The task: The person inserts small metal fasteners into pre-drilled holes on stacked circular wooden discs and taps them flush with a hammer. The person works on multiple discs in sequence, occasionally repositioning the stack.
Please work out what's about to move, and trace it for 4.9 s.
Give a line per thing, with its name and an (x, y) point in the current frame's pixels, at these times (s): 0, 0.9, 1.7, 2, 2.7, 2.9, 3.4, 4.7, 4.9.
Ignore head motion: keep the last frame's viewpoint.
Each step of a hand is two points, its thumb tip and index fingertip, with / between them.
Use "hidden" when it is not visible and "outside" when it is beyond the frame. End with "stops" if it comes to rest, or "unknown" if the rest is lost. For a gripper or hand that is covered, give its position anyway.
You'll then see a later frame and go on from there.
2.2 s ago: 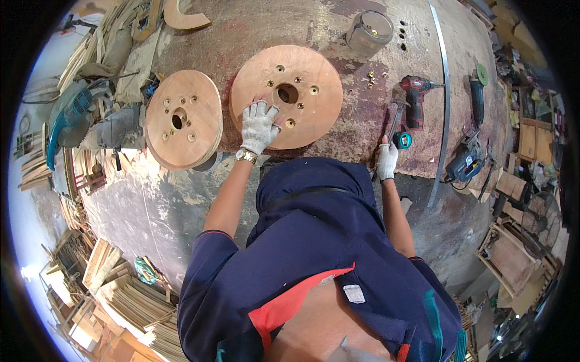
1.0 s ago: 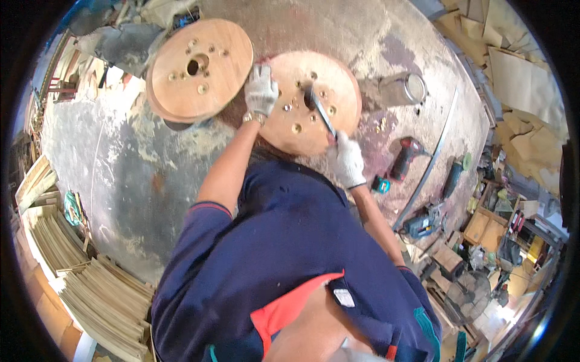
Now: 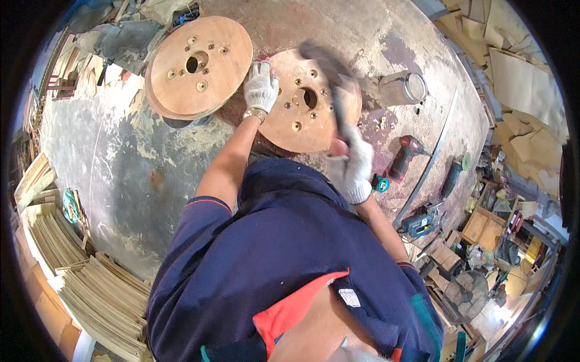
claw hammer: (336, 95) (356, 144) (365, 157) stops
pale wooden disc: (306, 100) (306, 100) (309, 98) (305, 92) (204, 61) stops
left hand: (273, 75)/(266, 63) (276, 76)/(269, 65) (267, 103)/(255, 108) (252, 87)/(256, 90) (294, 97)/(293, 88) (350, 127)/(354, 121) (357, 129)/(359, 123) (322, 86)/(323, 82) (320, 92)/(319, 89)
right hand: (330, 136)/(331, 136) (324, 145)/(328, 143) (356, 169)/(348, 177) (357, 168)/(350, 178) (350, 170)/(340, 174) (350, 169)/(342, 171) (352, 169)/(344, 171) (352, 171)/(344, 178) (353, 171)/(344, 178)

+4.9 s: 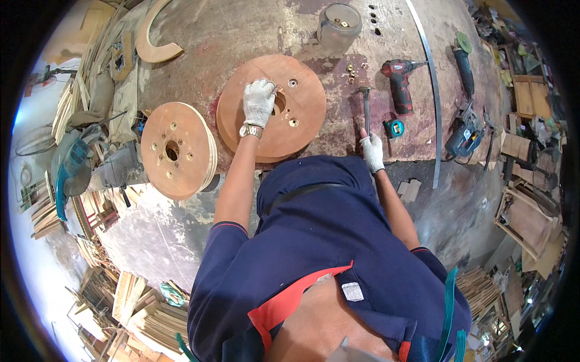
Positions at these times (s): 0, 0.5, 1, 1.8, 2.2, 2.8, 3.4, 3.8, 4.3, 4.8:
claw hammer: (367, 110) (366, 107) (366, 107) (366, 108) (317, 94) (309, 75) (324, 74) (345, 91) (346, 95) (336, 97)
left hand: (276, 90)/(273, 88) (277, 90)/(275, 88) (278, 94)/(276, 87) (286, 96)/(279, 86) (282, 98)/(269, 85) (258, 91)/(240, 83) (261, 92)/(250, 85) (293, 73)/(287, 68) (266, 82)/(266, 80) (274, 85)/(273, 83)
right hand: (362, 128)/(361, 139) (361, 126)/(360, 137) (360, 126)/(359, 137) (360, 126)/(360, 136) (331, 119)/(333, 116) (322, 96)/(327, 97) (335, 106)/(336, 106) (352, 120)/(354, 126) (350, 123)/(351, 123) (344, 125)/(345, 125)

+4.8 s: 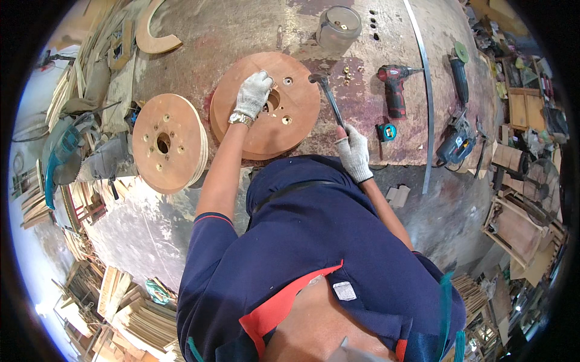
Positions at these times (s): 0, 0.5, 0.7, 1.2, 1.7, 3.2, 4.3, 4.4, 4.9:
claw hammer: (331, 100) (334, 101) (334, 99) (334, 102) (334, 101) (322, 107) (319, 108) (317, 107) (280, 118)
reddish wooden disc: (267, 101) (267, 101) (267, 101) (267, 101) (263, 104) (256, 108) stops
left hand: (270, 86)/(269, 84) (267, 79)/(263, 77) (270, 85)/(265, 82) (259, 85)/(259, 79) (252, 124)/(249, 115) (254, 109)/(247, 99) (254, 105)/(246, 94) (254, 106)/(247, 95) (232, 106)/(230, 107)
right hand: (337, 128)/(339, 129) (339, 128)/(340, 131) (339, 128)/(339, 129) (339, 129)/(339, 132) (339, 126)/(339, 131) (332, 133)/(335, 136) (329, 132)/(333, 134) (329, 133)/(333, 135) (303, 129)/(311, 126)

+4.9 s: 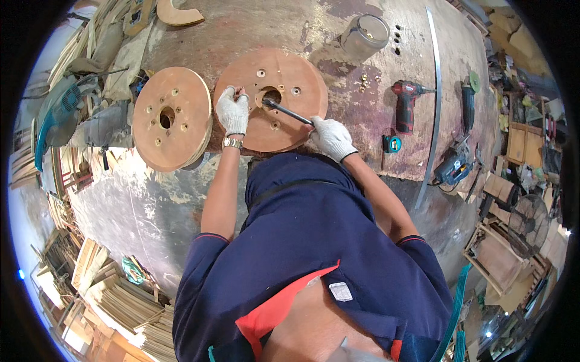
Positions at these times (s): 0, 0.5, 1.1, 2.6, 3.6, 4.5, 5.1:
claw hammer: (290, 112) (299, 111) (299, 103) (311, 106) (332, 108) (306, 87) (381, 79)
left hand: (243, 92)/(241, 92) (250, 98)/(249, 98) (245, 93)/(243, 94) (283, 83)/(278, 83) (292, 100)/(287, 84) (268, 83)/(252, 71) (268, 85)/(251, 73)
right hand: (311, 127)/(319, 125) (324, 124)/(333, 123) (320, 122)/(329, 121) (328, 127)/(331, 123) (339, 132)/(344, 132) (320, 114)/(325, 111) (322, 99)/(325, 97)

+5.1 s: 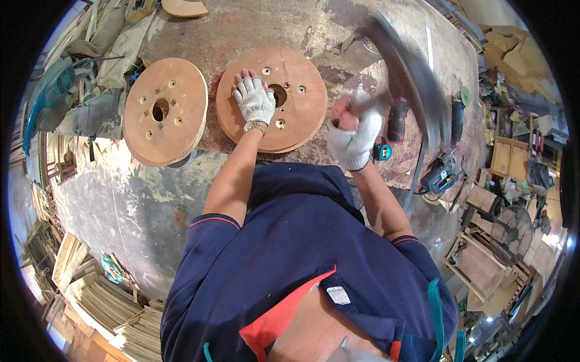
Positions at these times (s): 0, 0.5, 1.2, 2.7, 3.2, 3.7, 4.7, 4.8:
claw hammer: (385, 91) (366, 105) (322, 80) (362, 131) (363, 129) (305, 82) (308, 123) (308, 113)
small brass insert nut: hidden hidden hidden (292, 94) (280, 108) (280, 106) (283, 111) (283, 111)
left hand: (267, 85)/(252, 71) (268, 84)/(254, 71) (267, 86)/(253, 73) (290, 97)/(289, 96) (280, 108)/(275, 107) (283, 106)/(276, 103) (259, 86)/(244, 73) (259, 87)/(244, 73)
right hand: (326, 104)/(329, 102) (325, 112)/(329, 108) (319, 111)/(325, 110) (353, 145)/(346, 154) (353, 143)/(347, 152) (314, 114)/(316, 108) (322, 145)/(324, 140) (322, 139)/(324, 136)

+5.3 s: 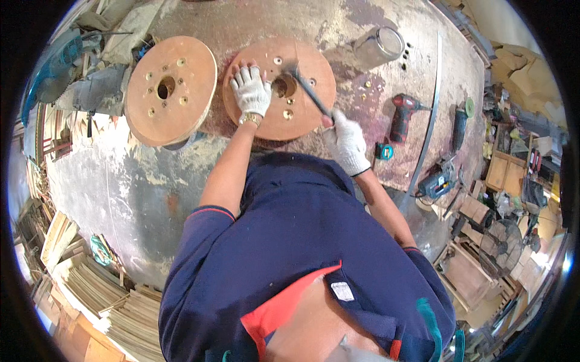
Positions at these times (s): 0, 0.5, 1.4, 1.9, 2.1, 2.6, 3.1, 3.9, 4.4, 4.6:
claw hammer: (310, 92) (317, 85) (313, 115) (366, 135) (366, 132) (369, 133) (371, 131) (371, 131) (353, 120) (302, 81)
small brass insert nut: hidden hidden hidden hidden (360, 86) (309, 82) (257, 72) (263, 69) stops
left hand: (264, 68)/(251, 55) (266, 75)/(253, 62) (264, 80)/(251, 66) (350, 99)/(350, 92) (358, 102)/(358, 93) (311, 86)/(311, 83) (258, 75)/(254, 75) (264, 78)/(266, 71) (278, 85)/(268, 69) (250, 65)/(234, 53)
right hand: (327, 123)/(332, 123) (329, 120)/(331, 123) (327, 137)/(332, 129) (353, 147)/(349, 151) (356, 146)/(350, 150) (358, 145)/(351, 154) (361, 143)/(355, 154) (361, 142)/(354, 152) (346, 137)/(345, 139) (313, 106)/(317, 105)

